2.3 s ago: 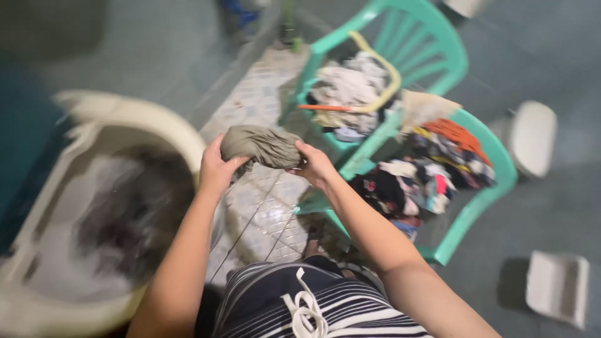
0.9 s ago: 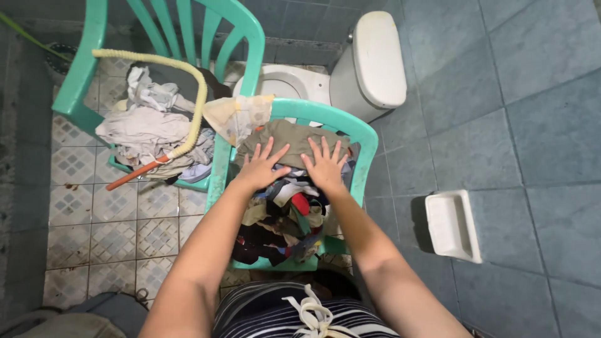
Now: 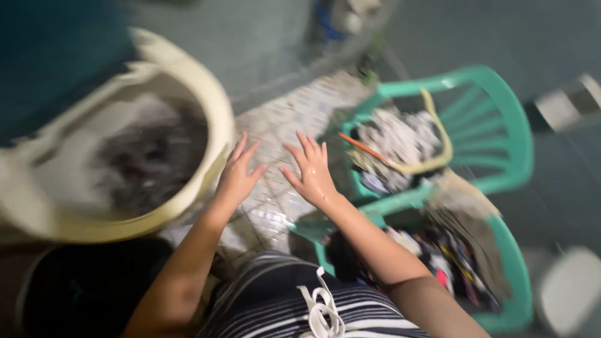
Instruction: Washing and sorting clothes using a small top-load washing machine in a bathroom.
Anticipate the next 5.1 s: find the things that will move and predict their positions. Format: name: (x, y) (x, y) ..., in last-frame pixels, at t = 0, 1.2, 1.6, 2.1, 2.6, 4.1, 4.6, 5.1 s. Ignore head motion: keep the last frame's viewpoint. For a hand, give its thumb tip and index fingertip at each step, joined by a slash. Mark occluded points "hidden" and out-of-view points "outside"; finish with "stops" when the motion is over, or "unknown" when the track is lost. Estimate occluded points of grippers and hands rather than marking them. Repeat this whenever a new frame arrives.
black garment with white trim: hidden hidden hidden (184, 169) (111, 107) (150, 206) (180, 168) (371, 214)
left hand: (266, 167)/(258, 143) (94, 184)/(85, 174) (99, 185)/(84, 179) (121, 185)/(97, 171) (158, 155)/(126, 136) (175, 180)/(167, 173) (141, 139)/(157, 142) (368, 204)/(361, 183)
right hand: (282, 171)/(286, 145) (151, 160)/(139, 146) (174, 151)/(176, 144) (166, 148)/(167, 145) (80, 53)/(59, 58) (150, 248)/(144, 236) (218, 154)/(210, 158) (399, 248)/(403, 240)

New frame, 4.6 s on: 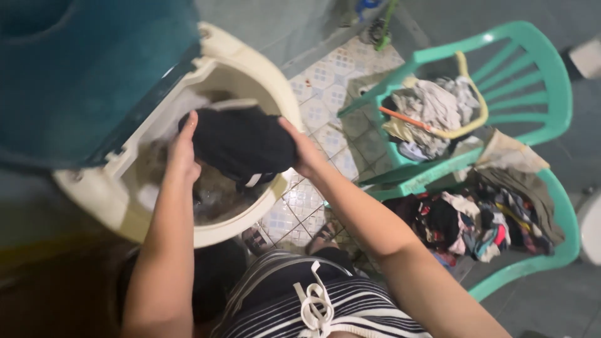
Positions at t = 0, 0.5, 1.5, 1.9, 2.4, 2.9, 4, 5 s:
black garment with white trim: (239, 143) (457, 168) (563, 245) (567, 235) (556, 249) stops
maroon garment with white patch: hidden hidden hidden hidden hidden hidden (164, 177) (202, 175)
left hand: (198, 115)/(209, 120) (463, 153)/(449, 133) (532, 230)/(565, 213) (535, 230)/(565, 206) (418, 188)/(418, 165) (235, 195)/(219, 179) (158, 206)/(143, 197) (160, 206)/(139, 198)
right hand: (279, 123)/(267, 131) (477, 205)/(477, 197) (564, 257)/(598, 254) (552, 243)/(586, 236) (450, 181)/(473, 152) (277, 201)/(271, 170) (186, 189)/(170, 178) (197, 170)/(195, 163)

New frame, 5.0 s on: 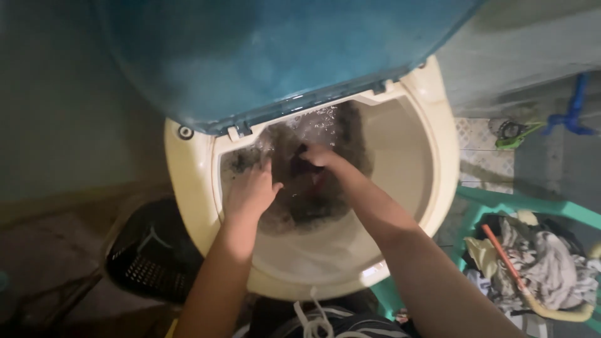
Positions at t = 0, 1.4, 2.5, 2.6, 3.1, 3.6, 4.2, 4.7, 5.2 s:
maroon garment with white patch: (304, 167) (328, 258) outside outside outside outside outside outside outside
left hand: (278, 186)/(264, 163) (300, 210)/(315, 202) (503, 309)/(486, 289) outside outside outside outside outside outside
right hand: (301, 158)/(302, 150) (354, 236)/(345, 229) outside/(510, 335) outside outside outside outside outside outside

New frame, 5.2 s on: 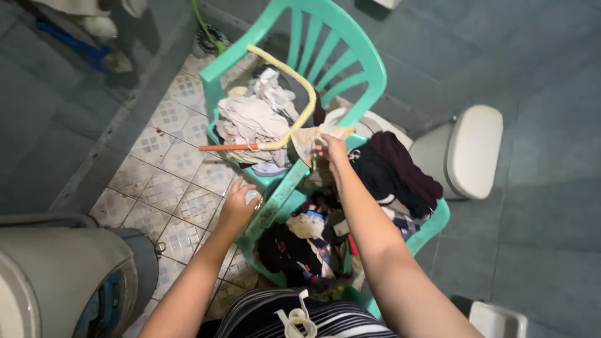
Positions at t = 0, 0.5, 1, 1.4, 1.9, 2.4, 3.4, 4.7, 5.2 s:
cream and yellow patterned cloth: (317, 141) (240, 102) (91, 197) outside outside outside outside outside hidden
left hand: (258, 199)/(253, 187) (224, 204)/(213, 184) (53, 240)/(10, 211) outside unknown
right hand: (324, 135)/(322, 136) (276, 125)/(266, 111) (130, 215)/(125, 221) outside unknown

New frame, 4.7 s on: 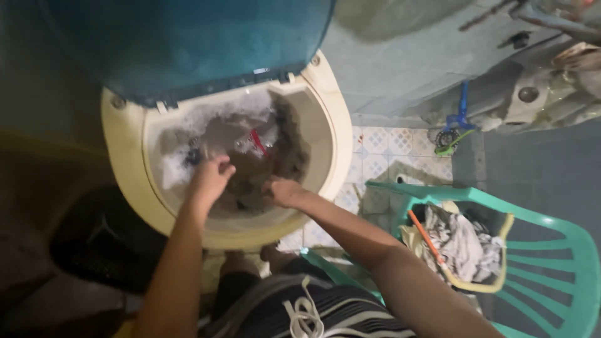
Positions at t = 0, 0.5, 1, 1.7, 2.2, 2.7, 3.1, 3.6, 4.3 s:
red, pink and yellow garment: (257, 143) (249, 137) (245, 173) (280, 162) (256, 201) (258, 214) (386, 296) outside outside
left hand: (233, 166)/(226, 157) (220, 160)/(212, 148) (229, 166)/(221, 140) (247, 162)/(247, 155) (246, 193)/(253, 171) (255, 187)/(260, 191) (337, 228)/(342, 216) outside outside
right hand: (264, 201)/(263, 192) (257, 149)/(268, 145) (250, 156)/(262, 150) (284, 158)/(281, 157) (281, 164)/(264, 169) (226, 236)/(225, 229) (366, 264)/(359, 242) outside outside

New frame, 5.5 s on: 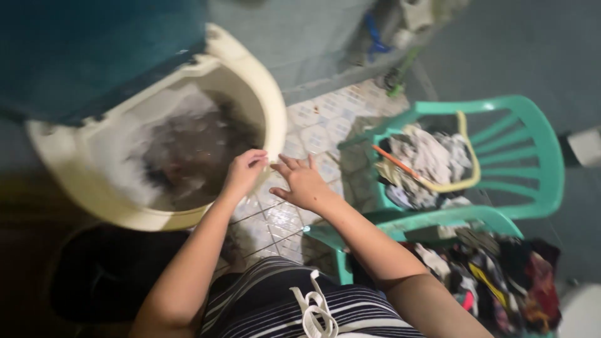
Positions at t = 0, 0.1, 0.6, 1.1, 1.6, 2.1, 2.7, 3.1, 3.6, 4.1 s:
white floral cloth: hidden hidden (211, 160) (211, 160) (206, 158) (179, 146) (230, 170) (352, 204) (510, 310) outside
left hand: (266, 161)/(265, 154) (235, 159)/(234, 153) (149, 146)/(148, 143) (145, 146)/(127, 139) (165, 163)/(144, 147) (182, 155)/(166, 127) (229, 153)/(229, 152) (348, 185)/(345, 181) (500, 316)/(501, 280) (548, 321)/(562, 309)
right hand: (272, 192)/(273, 164) (249, 191)/(248, 165) (214, 190)/(214, 180) (175, 177)/(174, 169) (195, 152)/(202, 149) (211, 120)/(209, 124) (239, 155)/(242, 159) (361, 217)/(368, 196) (539, 330)/(538, 320) outside

